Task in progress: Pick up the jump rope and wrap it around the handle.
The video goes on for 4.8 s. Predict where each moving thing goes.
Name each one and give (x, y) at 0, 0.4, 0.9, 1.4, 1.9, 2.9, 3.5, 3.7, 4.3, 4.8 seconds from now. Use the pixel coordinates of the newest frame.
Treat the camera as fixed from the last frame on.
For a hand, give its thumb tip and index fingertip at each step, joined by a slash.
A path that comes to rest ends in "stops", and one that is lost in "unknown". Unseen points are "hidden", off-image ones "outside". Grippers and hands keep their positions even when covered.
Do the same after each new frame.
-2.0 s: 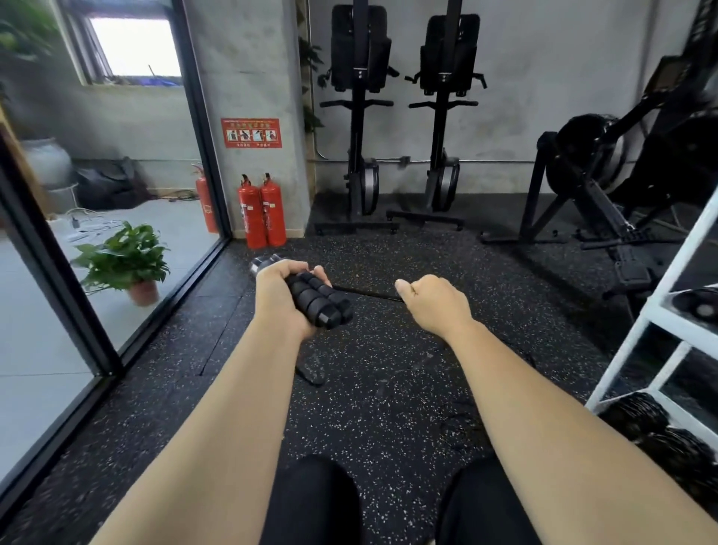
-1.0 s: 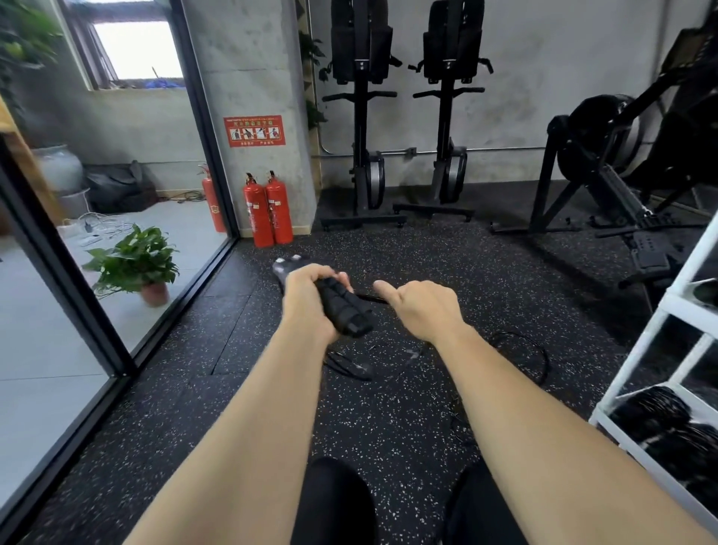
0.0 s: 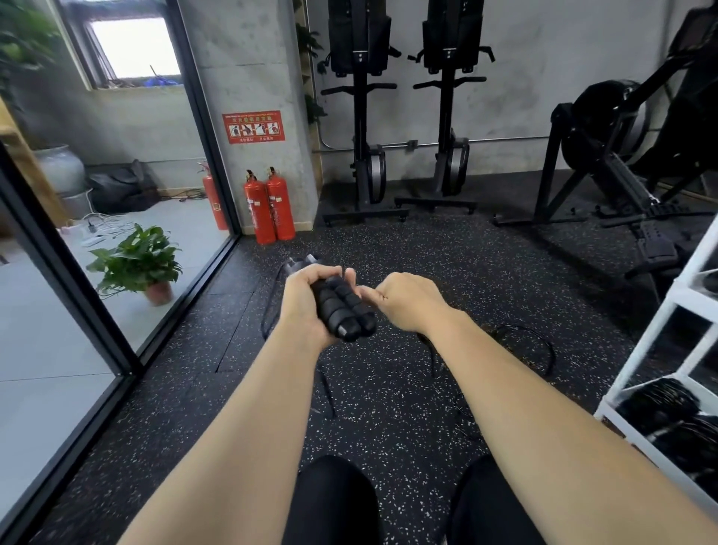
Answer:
black jump rope with foam handles: (334, 300) (302, 289) (299, 296) (306, 311) (309, 320) (274, 322) (255, 305) (260, 293) (299, 292) (283, 290)
left hand: (342, 272)/(337, 268) (304, 261)/(298, 263) (299, 270)/(292, 272) (307, 297)/(300, 296) (309, 305)/(302, 300) (260, 301)/(260, 299) (241, 289)/(237, 289) (252, 280)/(245, 280) (309, 271)/(304, 272) (307, 285)/(311, 285)
right hand: (357, 284)/(395, 312) (393, 291)/(378, 309) (370, 307)/(374, 317) (368, 272)/(377, 293) (356, 292)/(357, 297) (351, 260)/(351, 266) (383, 305)/(399, 335) (401, 311)/(407, 339) (335, 296)/(325, 274) (388, 289)/(381, 276)

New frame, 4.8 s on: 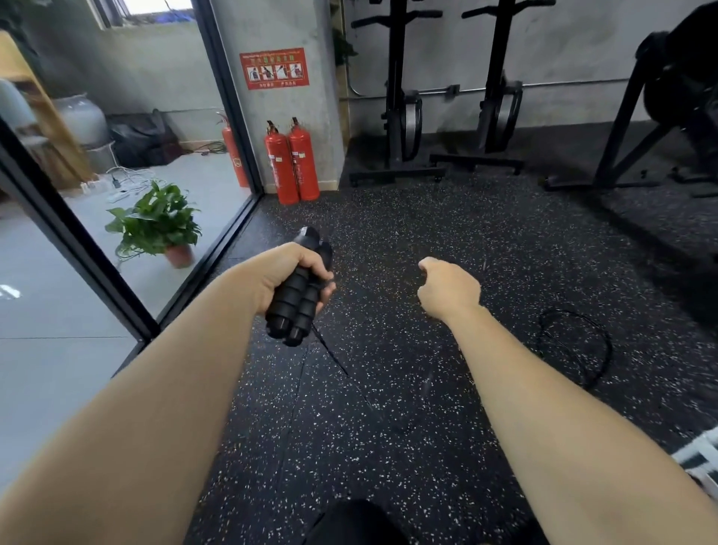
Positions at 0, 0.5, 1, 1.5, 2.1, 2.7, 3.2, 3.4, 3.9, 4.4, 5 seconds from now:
black jump rope with foam handles: (298, 289) (320, 316) (331, 330) (329, 377) (354, 364) (380, 369) (371, 370) (348, 351) (318, 327) (373, 374) (381, 316)
left hand: (329, 284)/(334, 282) (293, 343)/(294, 329) (314, 375)/(310, 349) (367, 394)/(357, 392) (401, 389)/(377, 340) (436, 390)/(413, 354) (423, 398)/(411, 356) (388, 363)/(368, 337) (327, 347)/(310, 326) (369, 368)/(366, 338) (385, 352)/(368, 319)
right hand: (433, 284)/(422, 265) (402, 292)/(387, 293) (368, 292)/(380, 342) (425, 252)/(451, 311) (452, 288)/(451, 343) (425, 342)/(423, 364) (418, 343)/(422, 373) (417, 319)/(434, 367) (424, 260)/(468, 319) (352, 252)/(422, 277) (410, 318)/(411, 328)

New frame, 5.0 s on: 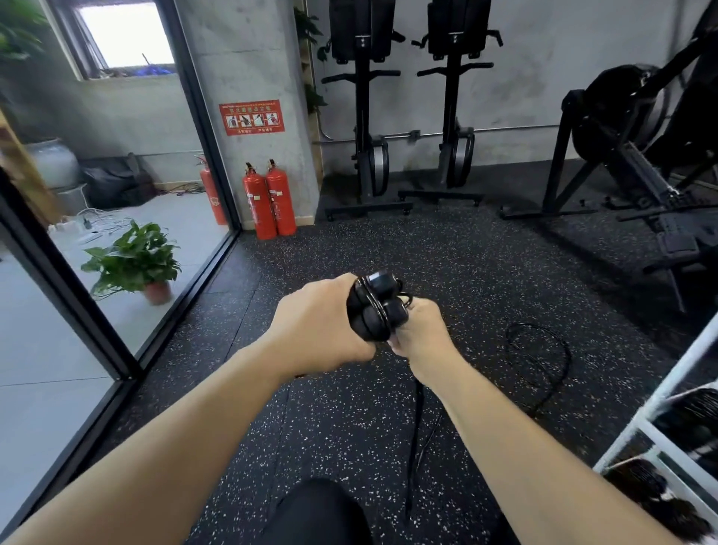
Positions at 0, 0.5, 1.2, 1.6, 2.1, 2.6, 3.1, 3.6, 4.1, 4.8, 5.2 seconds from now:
black jump rope with foam handles: (365, 314) (354, 329) (369, 343) (376, 342) (381, 344) (414, 376) (393, 335) (365, 338) (377, 313) (357, 324) (418, 370)
left hand: (370, 340)/(355, 312) (369, 342)/(353, 329) (393, 338)/(389, 333) (396, 342)/(383, 341) (376, 348)/(374, 350) (402, 375)/(409, 368) (401, 358)/(391, 344) (388, 343)/(387, 330) (396, 318)/(365, 311) (359, 335)/(341, 330) (409, 367)/(410, 349)
right hand: (388, 317)/(389, 322) (371, 324)/(394, 350) (389, 314)/(415, 336) (405, 326)/(412, 343) (390, 311)/(424, 331) (397, 316)/(439, 331) (410, 335)/(409, 346) (380, 322)/(397, 343) (389, 302)/(393, 333) (394, 314)/(420, 334) (405, 305)/(446, 327)

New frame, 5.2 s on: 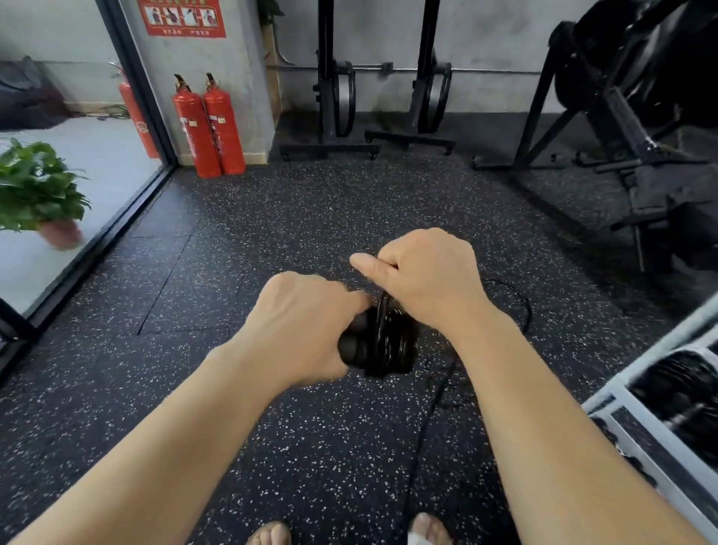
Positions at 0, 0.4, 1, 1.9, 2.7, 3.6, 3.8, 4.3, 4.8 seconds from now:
black jump rope with foam handles: (365, 339) (381, 339) (337, 273) (269, 258) (370, 333) (379, 331) (376, 322) (371, 300) (304, 251)
left hand: (353, 334)/(356, 309) (356, 358)/(365, 334) (354, 304)/(321, 290) (279, 280)/(261, 283) (354, 320)/(336, 322) (362, 345)/(350, 324) (361, 344)/(354, 317) (365, 327)/(370, 276) (304, 276)/(301, 247)
right hand: (349, 245)/(408, 279) (360, 257)/(405, 295) (366, 282)/(364, 304) (358, 283)/(352, 320) (352, 257)/(398, 292) (363, 263)/(386, 286) (367, 281)/(371, 297) (383, 276)/(374, 273) (338, 267)/(341, 310)

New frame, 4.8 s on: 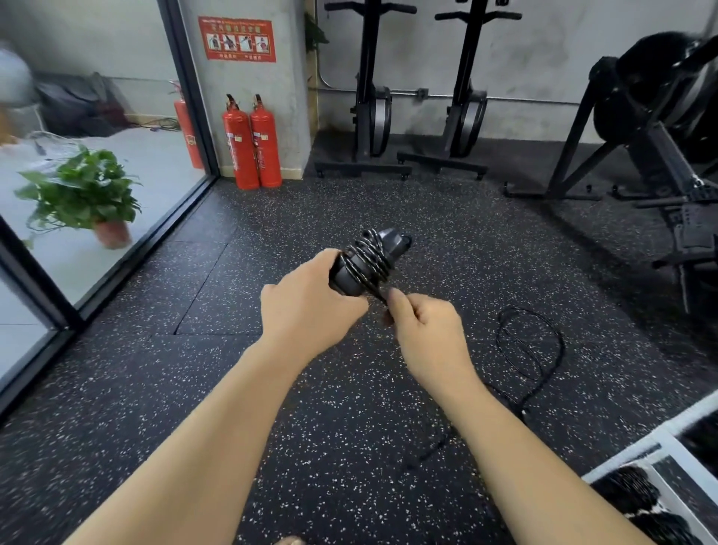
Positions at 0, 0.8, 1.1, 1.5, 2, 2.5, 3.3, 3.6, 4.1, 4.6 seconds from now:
black jump rope with foam handles: (359, 271) (386, 316) (440, 357) (459, 375) (444, 356) (436, 331) (392, 285) (405, 281) (414, 286) (387, 270)
left hand: (357, 295)/(355, 267) (379, 311)/(368, 299) (414, 355)/(418, 341) (440, 369)/(440, 353) (435, 359)/(434, 335) (431, 350)/(429, 319) (388, 301)/(357, 293) (404, 310)/(369, 292) (420, 339)/(400, 295) (396, 311)/(366, 303)
right hand: (391, 289)/(392, 331) (380, 291)/(411, 320) (416, 271)/(465, 315) (428, 289)/(451, 325) (427, 291)/(460, 321) (415, 329)/(432, 342) (383, 295)/(422, 339) (394, 294)/(420, 339) (413, 288)/(438, 332) (415, 295)/(442, 338)

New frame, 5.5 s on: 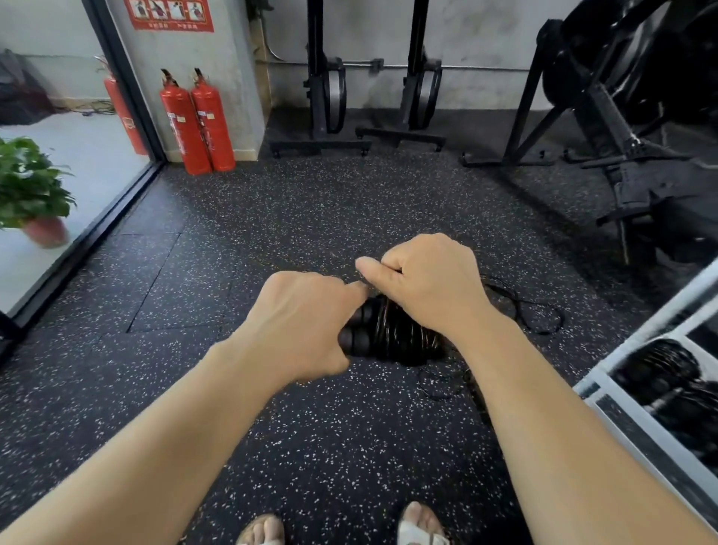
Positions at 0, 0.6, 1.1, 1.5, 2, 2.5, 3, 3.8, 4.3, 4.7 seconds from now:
black jump rope with foam handles: (378, 331) (405, 355) (356, 258) (300, 250) (345, 299) (392, 363) (389, 304) (332, 235) (315, 234) (321, 234)
left hand: (351, 331)/(353, 305) (374, 357)/(366, 343) (345, 307)/(321, 286) (304, 291)/(275, 281) (328, 304)/(325, 279) (360, 377)/(358, 348) (347, 357)/(345, 328) (321, 269)/(360, 263) (316, 263)/(344, 261) (330, 266)/(338, 277)
right hand: (358, 249)/(417, 284) (364, 273)/(409, 314) (367, 287)/(372, 322) (333, 299)/(366, 320) (342, 283)/(365, 294) (369, 327)/(399, 320) (394, 295)/(394, 295) (374, 242)/(364, 258) (360, 290)/(341, 245) (337, 263)/(332, 262)

